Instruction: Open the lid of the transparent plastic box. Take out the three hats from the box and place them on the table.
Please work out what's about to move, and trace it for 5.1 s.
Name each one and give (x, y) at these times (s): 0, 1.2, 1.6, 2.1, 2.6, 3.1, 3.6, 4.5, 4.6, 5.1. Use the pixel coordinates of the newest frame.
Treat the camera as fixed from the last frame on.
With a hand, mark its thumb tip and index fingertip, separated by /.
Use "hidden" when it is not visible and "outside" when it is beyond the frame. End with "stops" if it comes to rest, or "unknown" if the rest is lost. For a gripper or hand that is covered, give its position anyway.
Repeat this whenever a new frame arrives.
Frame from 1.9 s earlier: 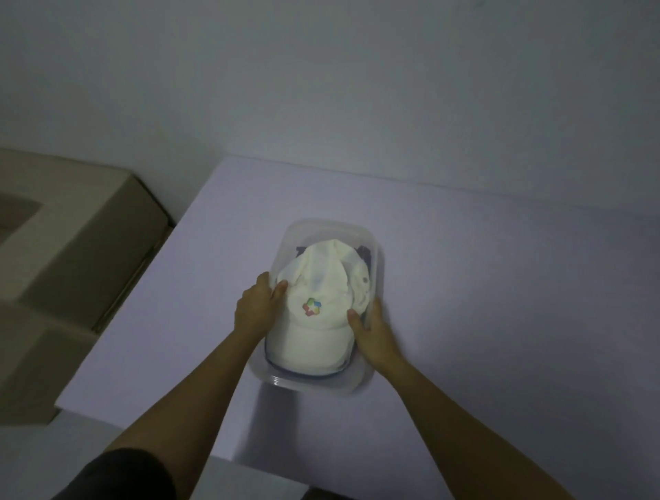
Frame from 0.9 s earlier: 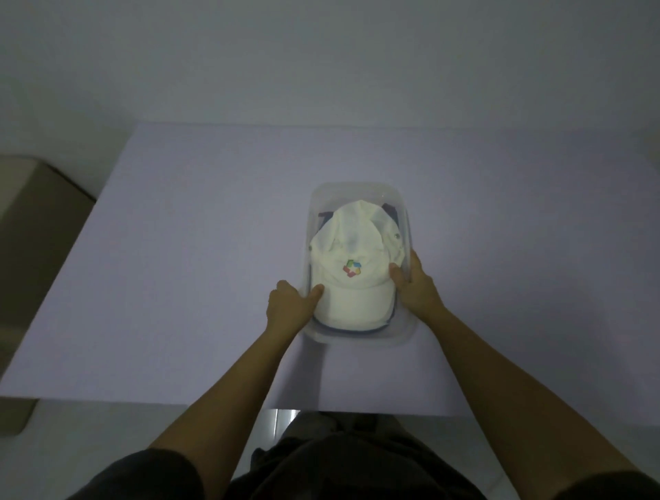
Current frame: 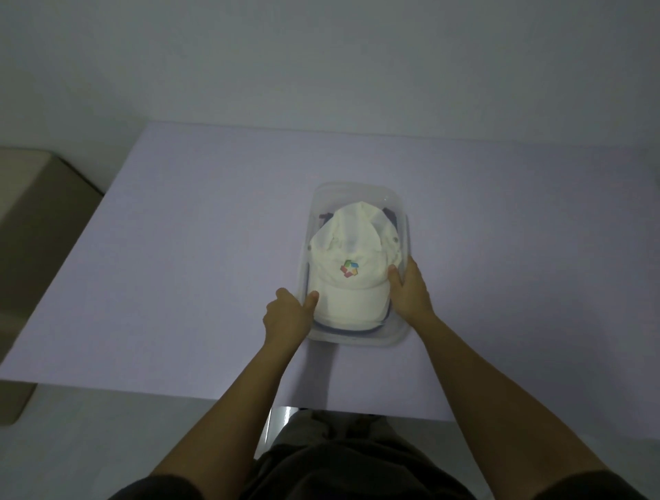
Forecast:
transparent plastic lid: (355, 263) (251, 265) (248, 268) (245, 267) stops
white cap with colorful logo: (353, 265) (353, 265) (353, 265) (353, 265) (355, 265) (445, 190) (467, 213) (455, 205) stops
navy cap with maroon brim: hidden hidden hidden hidden hidden (354, 265) (354, 265) (353, 259) (354, 248) (481, 255)
left hand: (313, 290)/(288, 301) (202, 264)/(193, 265) (202, 274)/(187, 280) (199, 274)/(177, 277) (306, 246)/(300, 234) stops
right hand: (388, 261)/(397, 255) (283, 296)/(302, 269) (279, 298)/(300, 266) (328, 260)/(345, 241) (377, 234)/(387, 240) (511, 164)/(501, 176) (516, 203)/(512, 212) (368, 224)/(374, 224) (373, 217)/(376, 216) (530, 208)/(524, 207)

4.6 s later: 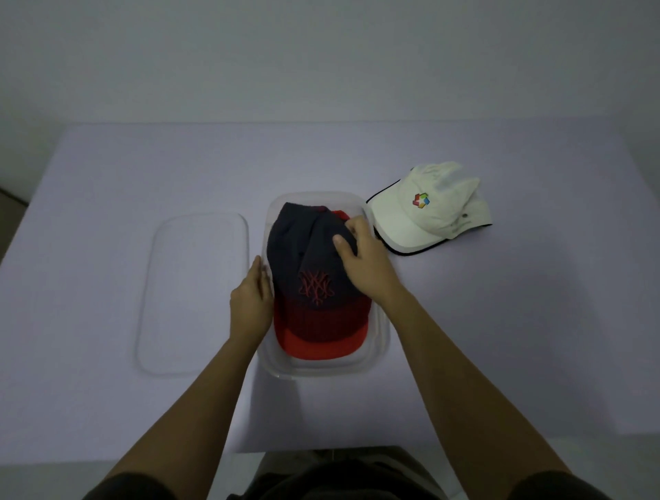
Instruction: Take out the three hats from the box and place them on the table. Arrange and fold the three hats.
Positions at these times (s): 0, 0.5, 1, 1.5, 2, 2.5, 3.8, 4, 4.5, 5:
navy cap with maroon brim: (317, 274) (459, 272) (436, 285) (446, 285) (446, 285) (446, 285) (446, 285) (474, 296) (441, 288) (456, 290)
red cap with black patch: (322, 349) (322, 349) (322, 349) (322, 285) (320, 284) (479, 225) (553, 247) (551, 253) stops
left hand: (261, 273)/(254, 256) (263, 272)/(257, 258) (264, 272)/(258, 258) (264, 272)/(257, 257) (291, 249)/(260, 224) (476, 199)/(470, 153) (501, 216)/(494, 186) (453, 252)/(441, 231) (412, 326)/(384, 309) (429, 345)/(439, 331)
right hand: (335, 235)/(339, 233) (511, 214)/(504, 212) (474, 250)/(483, 239) (326, 274)/(346, 265) (322, 263)/(331, 269) (522, 208)/(531, 192) (554, 242)/(564, 225) (505, 280)/(515, 261) (473, 325)/(486, 327) (487, 336)/(477, 321)

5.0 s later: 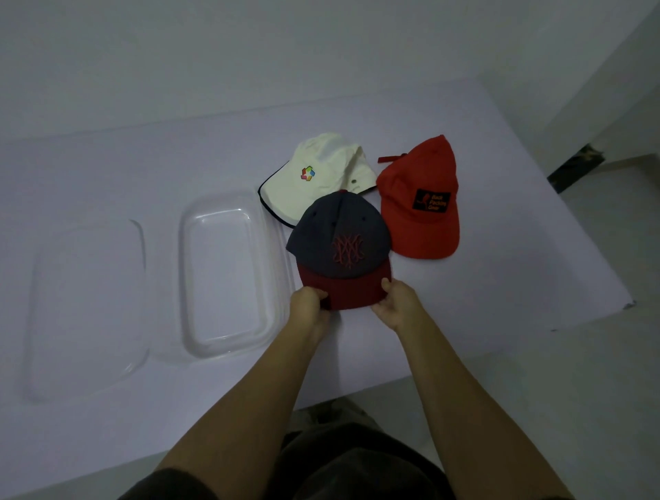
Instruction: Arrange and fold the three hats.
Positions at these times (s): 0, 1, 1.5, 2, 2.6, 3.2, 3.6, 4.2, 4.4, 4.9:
navy cap with maroon brim: (342, 248) (337, 231) (337, 224) (336, 213) (335, 230) (333, 230) (331, 181) (334, 182) (333, 192) (331, 227)
left hand: (324, 304)/(330, 289) (319, 242)/(336, 242) (341, 286)/(314, 225) (324, 268)/(303, 228) (337, 276)/(320, 245) (318, 264)/(316, 246) (309, 241)/(299, 209) (325, 231)/(309, 194) (318, 245)/(307, 205) (334, 287)/(309, 247)
right hand: (380, 285)/(373, 274) (375, 240)/(358, 239) (369, 289)/(383, 223) (376, 271)/(390, 226) (354, 279)/(370, 232) (367, 278)/(375, 238) (376, 234)/(378, 200) (363, 234)/(368, 190) (359, 244)/(363, 199) (353, 273)/(381, 231)

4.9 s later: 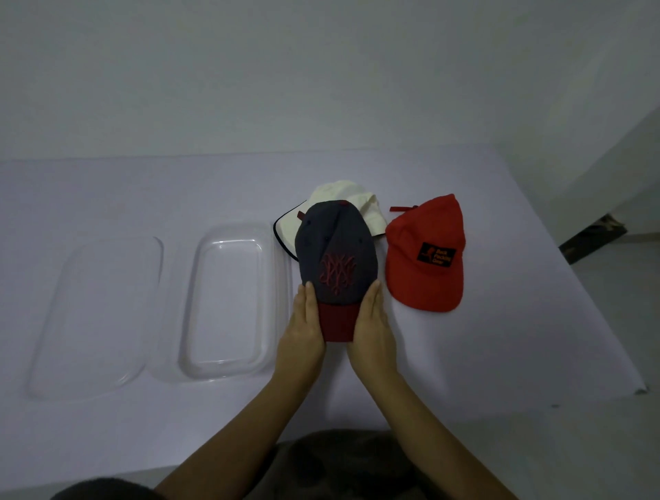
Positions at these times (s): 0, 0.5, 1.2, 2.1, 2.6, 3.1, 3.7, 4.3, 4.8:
white cap with colorful logo: (335, 194) (335, 194) (335, 194) (335, 194) (331, 185) (327, 168) (329, 117) (331, 110) (330, 104)
navy cap with maroon brim: (336, 269) (333, 267) (331, 278) (339, 303) (336, 307) stops
left hand: (331, 328)/(311, 286) (330, 309)/(315, 283) (330, 316)/(322, 289) (315, 299)/(304, 250) (310, 222)/(294, 206) (322, 216)/(299, 202) (307, 185)/(312, 177) (311, 185)/(297, 152) (321, 176)/(309, 148)
right hand: (350, 316)/(381, 280) (333, 313)/(354, 284) (337, 327)/(364, 290) (382, 298)/(388, 258) (337, 231)/(344, 228) (347, 206)/(349, 208) (347, 210)/(351, 156) (353, 183)/(357, 147) (338, 184)/(338, 161)

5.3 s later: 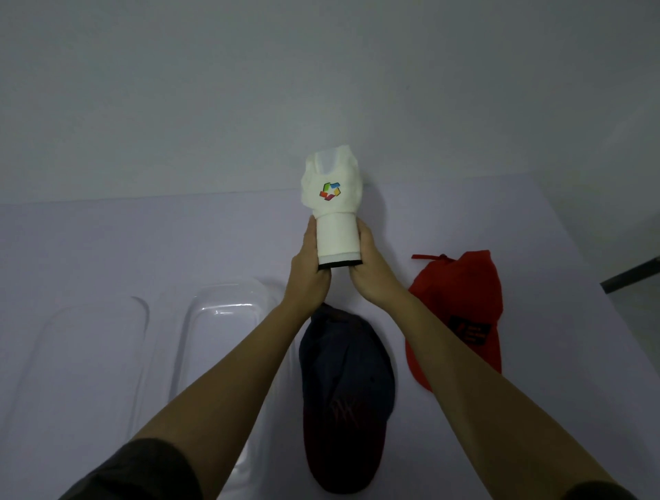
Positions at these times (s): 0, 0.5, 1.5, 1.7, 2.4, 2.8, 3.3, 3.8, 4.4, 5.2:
white cap with colorful logo: (333, 204) (343, 218) (340, 215) (342, 215) (342, 228) (337, 220) (342, 241) stops
left hand: (329, 244)/(317, 212) (311, 279)/(306, 257) (320, 271)/(328, 263) (322, 266)/(329, 258) (326, 274)/(332, 267) (317, 291)/(328, 248) (323, 281)/(328, 276) (334, 267)/(330, 241) (440, 404)/(435, 346) (435, 401)/(426, 372)
right hand: (335, 244)/(343, 219) (368, 265)/(377, 230) (355, 265)/(359, 235) (355, 264)/(361, 232) (350, 279)/(358, 238) (373, 274)/(371, 234) (381, 302)/(361, 258) (395, 300)/(381, 253) (490, 417)/(504, 357) (489, 395)/(505, 364)

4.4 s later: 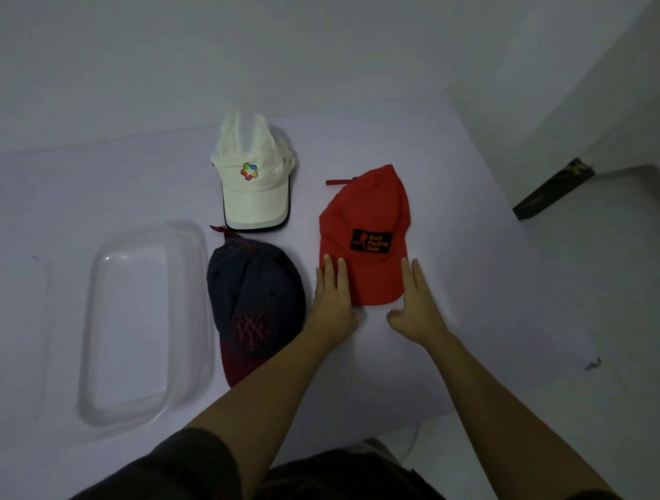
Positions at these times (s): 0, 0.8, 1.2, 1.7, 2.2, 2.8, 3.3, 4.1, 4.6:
red cap with black patch: (366, 236) (366, 237) (369, 232) (364, 223) (363, 214) (371, 213) (361, 221) (349, 215) (345, 218)
left hand: (347, 309)/(339, 259) (342, 307)/(336, 284) (338, 305)/(333, 271) (348, 280)/(331, 252) (354, 264)/(341, 235) (346, 281)/(337, 240) (323, 245)/(348, 254) (325, 231)/(312, 217) (336, 241)/(338, 234)
right hand: (394, 315)/(406, 260) (390, 295)/(405, 266) (393, 286)/(414, 260) (386, 284)/(392, 258) (368, 270)/(388, 234) (414, 259)/(398, 244) (410, 243)/(384, 243) (356, 259)/(394, 222) (349, 265)/(357, 231)

